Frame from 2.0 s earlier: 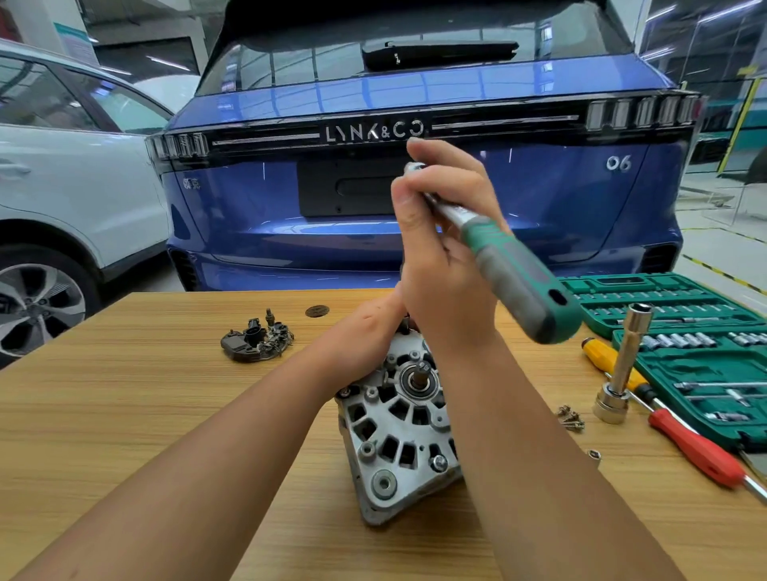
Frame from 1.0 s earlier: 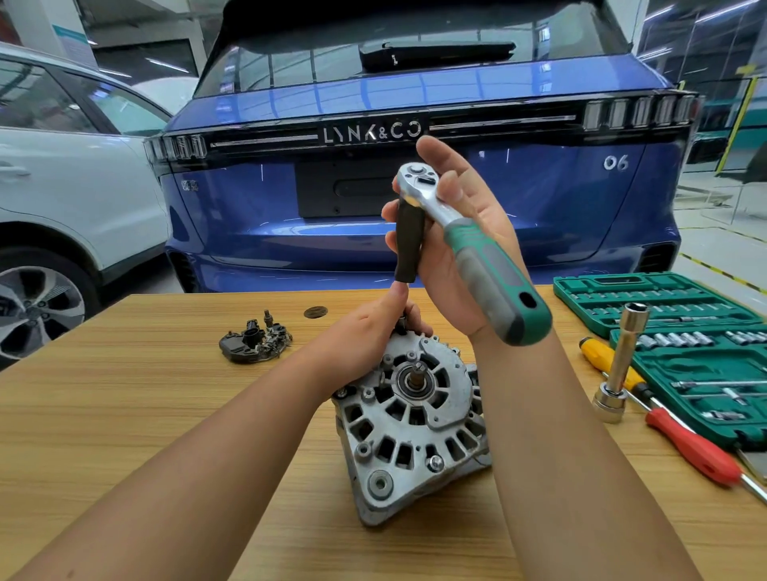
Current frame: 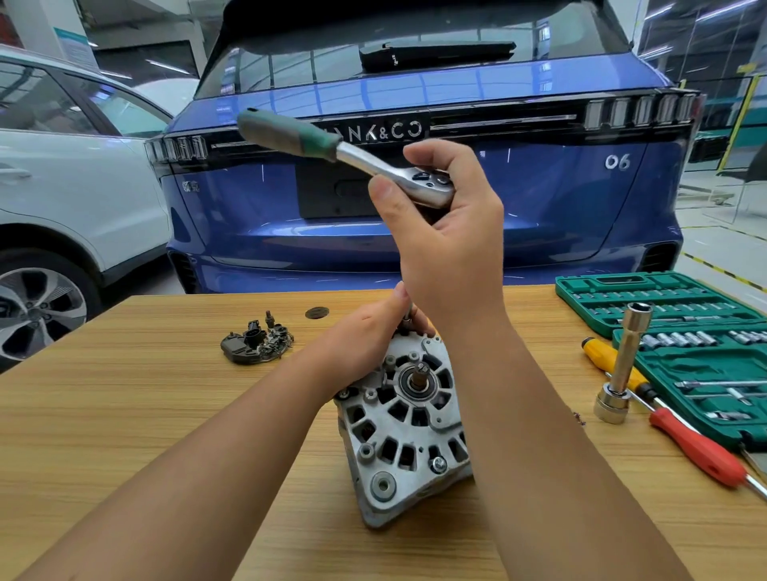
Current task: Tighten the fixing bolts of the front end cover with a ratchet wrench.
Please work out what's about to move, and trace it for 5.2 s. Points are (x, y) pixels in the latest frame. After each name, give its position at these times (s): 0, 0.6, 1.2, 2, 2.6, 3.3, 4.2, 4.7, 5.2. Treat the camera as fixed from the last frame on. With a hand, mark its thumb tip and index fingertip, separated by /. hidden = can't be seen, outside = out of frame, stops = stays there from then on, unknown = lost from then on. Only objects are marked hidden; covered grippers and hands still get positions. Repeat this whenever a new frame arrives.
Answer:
green-handled ratchet wrench with black extension: (378, 168) (384, 173) (389, 158) (475, 180) (459, 221) (373, 187) (368, 174) (406, 165) (368, 210)
left hand: (402, 283)/(436, 332) (415, 276)/(437, 327) (419, 280)/(439, 320) (409, 273)/(431, 330) (403, 264)/(438, 321) (405, 275)/(441, 326) (408, 277)/(445, 317) (418, 292)/(433, 330) (415, 291)/(435, 324)
right hand: (378, 185)/(402, 162) (413, 165)/(401, 156) (402, 172)/(406, 161) (419, 186)/(457, 174) (418, 218)/(398, 165) (379, 179)/(420, 156) (368, 180)/(383, 176) (439, 162)/(432, 172) (363, 187)/(378, 174)

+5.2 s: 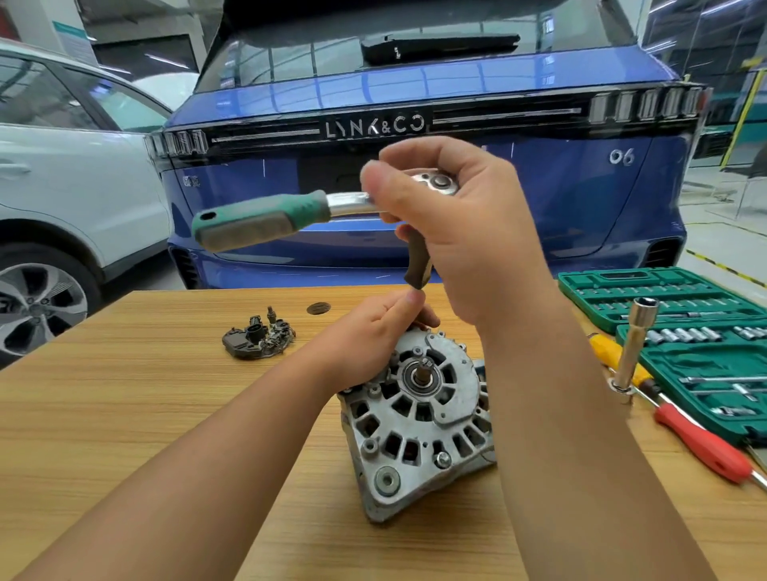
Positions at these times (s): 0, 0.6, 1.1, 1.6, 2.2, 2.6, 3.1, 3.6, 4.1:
green-handled ratchet wrench with black extension: (372, 202) (429, 157) (466, 185) (492, 197) (454, 236) (438, 233) (378, 187) (448, 169) (449, 174)
left hand: (418, 286)/(438, 319) (430, 283)/(444, 326) (416, 282)/(440, 326) (423, 284)/(441, 328) (401, 306)/(428, 340) (411, 286)/(439, 316) (427, 342)/(429, 319) stops
right hand: (367, 179)/(382, 165) (428, 167)/(430, 163) (468, 182)/(455, 135) (477, 212)/(477, 167) (413, 189)/(412, 202) (418, 216)/(398, 179) (361, 203)/(435, 186) (406, 154)/(391, 160) (438, 147)/(437, 145)

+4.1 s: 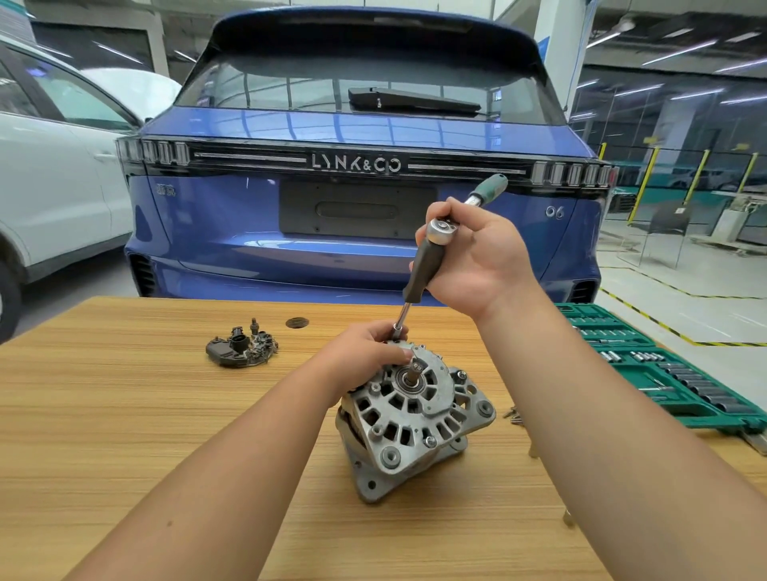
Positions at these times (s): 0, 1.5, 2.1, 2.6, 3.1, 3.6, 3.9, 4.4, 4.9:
green-handled ratchet wrench with black extension: (446, 228) hidden hidden (432, 209) (440, 225) (441, 226) (444, 228) (470, 239) (438, 233)

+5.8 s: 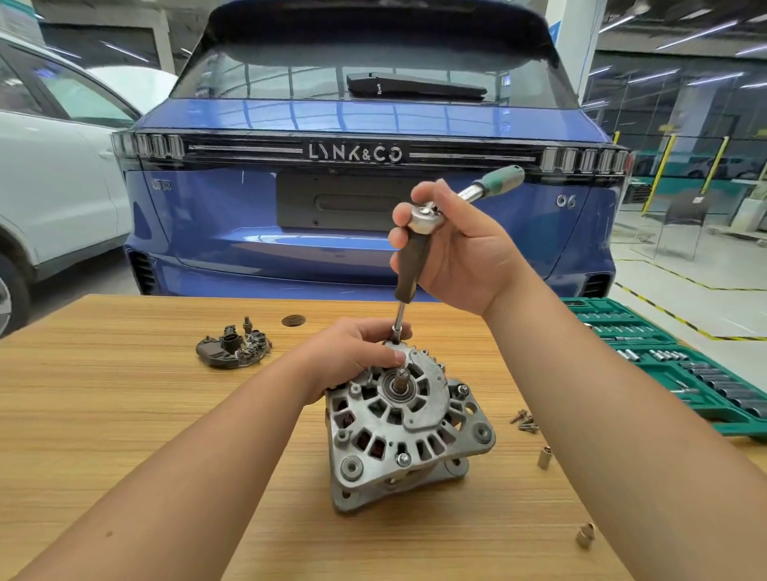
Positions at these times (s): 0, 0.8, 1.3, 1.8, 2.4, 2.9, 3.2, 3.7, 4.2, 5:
green-handled ratchet wrench with black extension: (434, 213) (468, 237) (441, 255) (455, 262) (387, 230) (386, 241) (367, 219) (445, 262) (372, 216) (373, 238)
right hand: (427, 184)/(410, 194) (422, 213)/(410, 204) (404, 228)/(382, 230) (399, 222)/(424, 243) (395, 217)/(410, 233) (397, 224)/(410, 236) (397, 213)/(400, 227) (419, 215)/(458, 246) (403, 206)/(406, 219) (363, 258)/(409, 264)

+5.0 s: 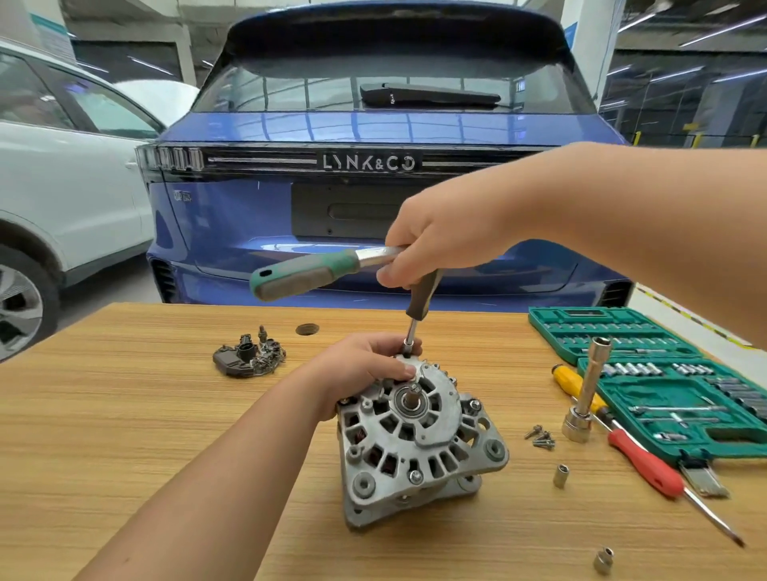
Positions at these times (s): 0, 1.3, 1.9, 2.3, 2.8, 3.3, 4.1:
green-handled ratchet wrench with black extension: (383, 256) (383, 238) (389, 228) (375, 225) (382, 210) (470, 258) (482, 258)
right hand: (374, 277)/(420, 282) (349, 264)/(405, 251) (363, 261)/(397, 275) (364, 264)/(361, 254) (362, 237)/(393, 230) (447, 200)/(417, 234) (444, 215)/(422, 221)

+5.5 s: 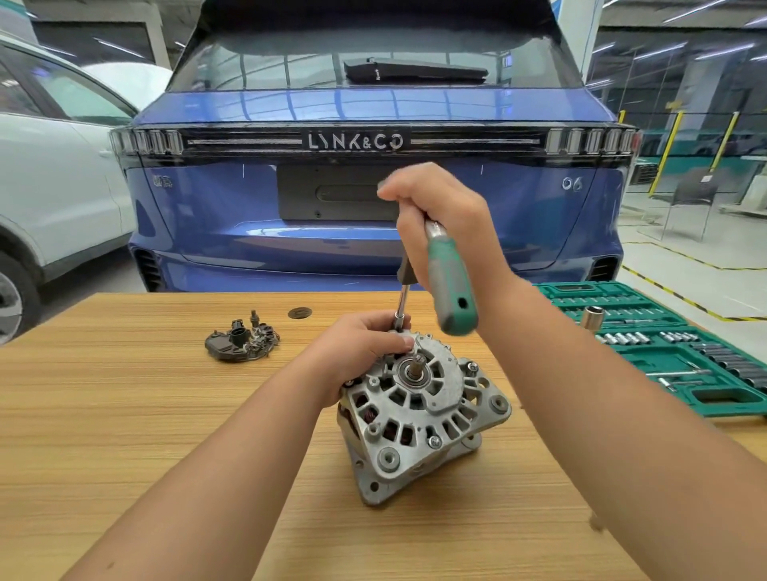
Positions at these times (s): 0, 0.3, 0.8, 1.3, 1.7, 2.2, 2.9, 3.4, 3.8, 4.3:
green-handled ratchet wrench with black extension: (435, 236) (392, 212) (439, 192) (445, 222) (457, 202) (448, 232) (448, 234) (428, 193) (437, 229) (409, 188)
left hand: (410, 348)/(416, 330) (416, 321)/(422, 323) (409, 284)/(421, 324) (399, 283)/(410, 326) (410, 288)/(421, 327) (402, 293)/(411, 333) (403, 294)/(413, 332) (410, 288)/(420, 320) (404, 288)/(419, 320) (411, 286)/(421, 324)
right hand: (407, 197)/(385, 179) (386, 202)/(405, 193) (432, 163)/(424, 171) (438, 198)/(411, 164) (415, 201)/(420, 192) (441, 214)/(421, 167) (411, 222)/(417, 175) (409, 197)/(416, 207) (412, 222)/(418, 178) (412, 202)/(417, 203)

